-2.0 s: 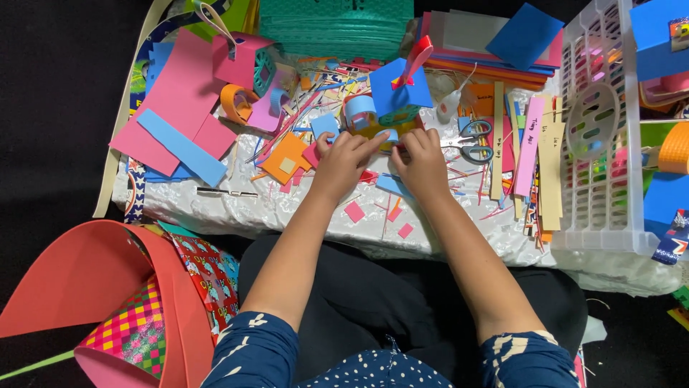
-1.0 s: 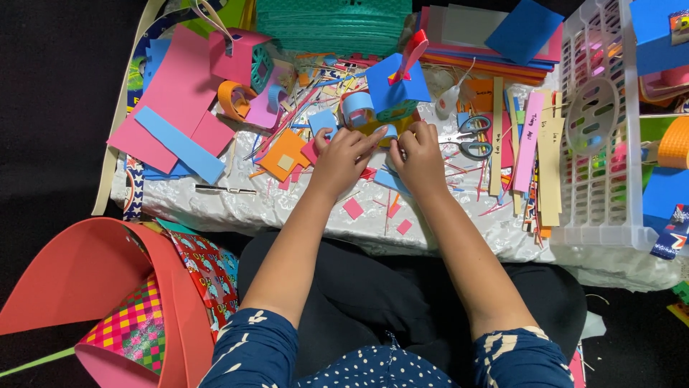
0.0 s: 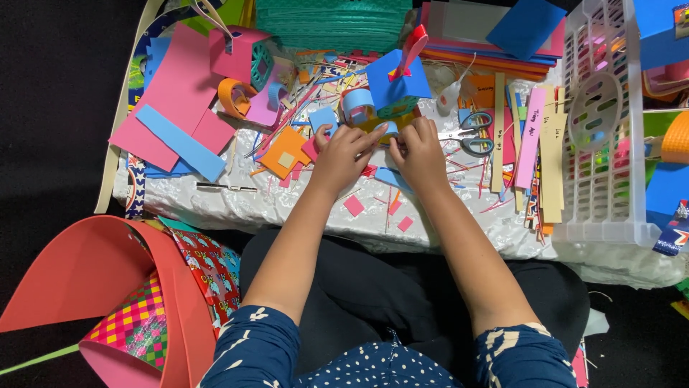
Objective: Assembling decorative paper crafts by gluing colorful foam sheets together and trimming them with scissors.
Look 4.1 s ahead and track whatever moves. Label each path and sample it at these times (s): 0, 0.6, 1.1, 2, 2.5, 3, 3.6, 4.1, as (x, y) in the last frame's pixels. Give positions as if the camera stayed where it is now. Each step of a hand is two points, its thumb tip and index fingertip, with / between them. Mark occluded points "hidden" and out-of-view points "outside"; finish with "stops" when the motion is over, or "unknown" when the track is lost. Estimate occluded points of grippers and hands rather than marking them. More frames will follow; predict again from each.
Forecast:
left hand: (374, 149)/(387, 129) (374, 149)/(385, 133) (374, 149)/(385, 134) (377, 148)/(383, 137) (374, 145)/(379, 125) (373, 146)/(375, 142) stops
right hand: (394, 137)/(400, 142) (397, 139)/(396, 136) (397, 139)/(397, 137) (396, 143)/(398, 140) (395, 139)/(402, 147) (382, 133)/(375, 130) (381, 134)/(375, 130) (383, 145)/(375, 140)

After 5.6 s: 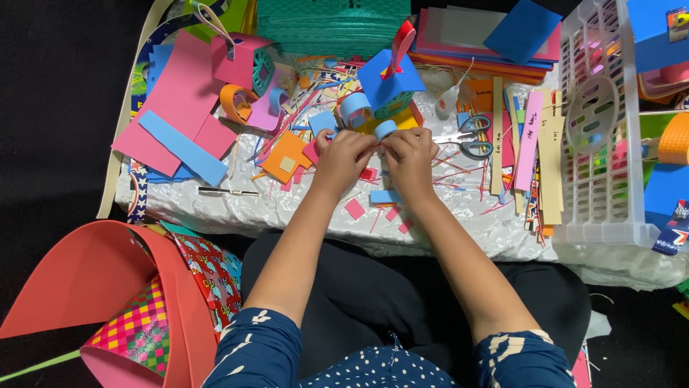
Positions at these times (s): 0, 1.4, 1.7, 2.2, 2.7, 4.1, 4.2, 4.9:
foam house with blue roof and yellow base: (385, 99) (405, 108) (404, 108) (408, 107) stops

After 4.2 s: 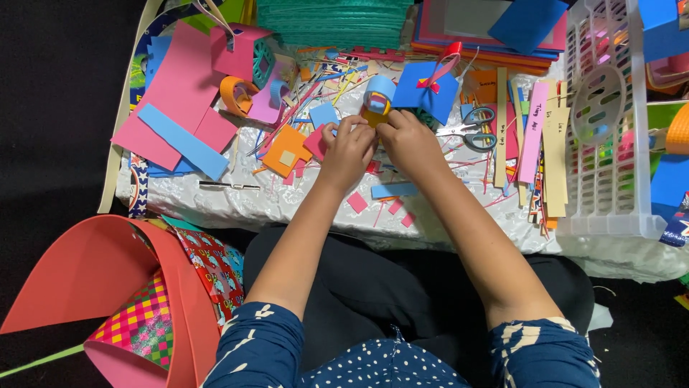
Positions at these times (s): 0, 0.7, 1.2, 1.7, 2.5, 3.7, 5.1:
foam house with blue roof and yellow base: (411, 101) (411, 102) (413, 102) (411, 103) (412, 103) (411, 110) (391, 100)
right hand: (384, 133)/(378, 129) (383, 133)/(378, 130) (386, 133)/(378, 126) (389, 139)/(378, 132) (386, 140)/(378, 133) (414, 148)/(415, 132) (408, 132)/(411, 126)

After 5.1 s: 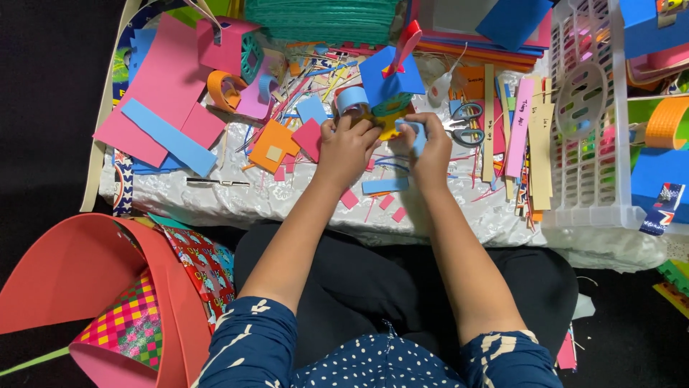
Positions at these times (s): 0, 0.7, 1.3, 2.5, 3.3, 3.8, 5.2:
short light blue foam strip: (416, 130) (434, 132) (456, 121) (498, 111) stops
large pink foam sheet: (163, 87) (163, 87) (163, 87) (120, 26) (166, 70) (158, 78) (160, 51)
long light blue foam strip: (169, 137) (169, 137) (169, 137) (148, 123) (185, 132) (178, 120) (178, 82)
left hand: (379, 139)/(380, 132) (408, 136)/(403, 137) (404, 139)/(406, 140) (124, 67)/(121, 66) (153, 60)/(145, 23) (215, 158)/(160, 100) (159, 110)/(165, 101)
right hand: (401, 126)/(404, 121) (430, 117)/(424, 134) (486, 114)/(469, 123) (518, 119)/(512, 106) (521, 120)/(505, 121) (522, 115)/(507, 117) (520, 116)/(506, 115)

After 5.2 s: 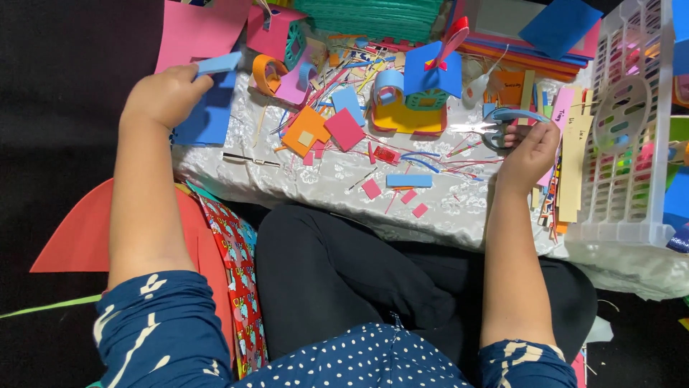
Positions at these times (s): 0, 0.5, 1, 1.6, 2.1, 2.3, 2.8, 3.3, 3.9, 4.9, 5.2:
short light blue foam strip: (520, 113) (520, 113) (520, 117) (518, 130) (495, 113) (489, 117) (432, 152) (434, 161) (432, 160) stops
small dark pink foam sheet: hidden (206, 52) (199, 70) (393, 107) (419, 170) (412, 165) (437, 156) (429, 178) (448, 145) (451, 141) (453, 141)
large pink foam sheet: (202, 34) (204, 26) (174, 116) (193, 79) stops
long light blue foam strip: (215, 65) (204, 42) (204, 71) (205, 103) stops
left hand: (195, 89)/(202, 82) (172, 57)/(161, 49) (126, 29)/(124, 15) (340, 49)/(348, 28) (391, 140)/(394, 134) (381, 140)/(383, 134) (395, 142)/(398, 140) (394, 174)/(401, 173) (411, 168)/(415, 159) (408, 169)/(419, 158) (410, 174)/(420, 159)
right hand: (544, 125)/(530, 123) (543, 125)/(530, 122) (544, 128)/(534, 124) (548, 137)/(530, 129) (496, 131)/(500, 127) (496, 130)/(495, 126) (423, 166)/(426, 165) (425, 175)/(432, 172) stops

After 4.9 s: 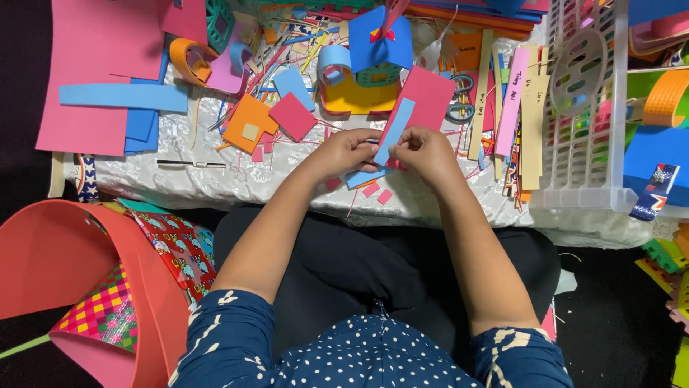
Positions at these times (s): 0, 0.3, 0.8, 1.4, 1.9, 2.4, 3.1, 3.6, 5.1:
short light blue foam strip: (394, 131) (396, 131) (394, 138) (394, 136) (391, 136) (392, 136) (392, 136) (392, 136) (426, 149)
small dark pink foam sheet: (417, 113) (419, 113) (418, 123) (417, 123) (418, 122) (419, 123) stops
right hand: (396, 151)/(395, 150) (396, 153)/(400, 152) (372, 173)/(398, 128) (379, 170)/(399, 133) (376, 169)/(396, 131) (378, 168)/(396, 132) (377, 167)/(398, 134) (422, 135)/(438, 109) (406, 184)/(429, 146)

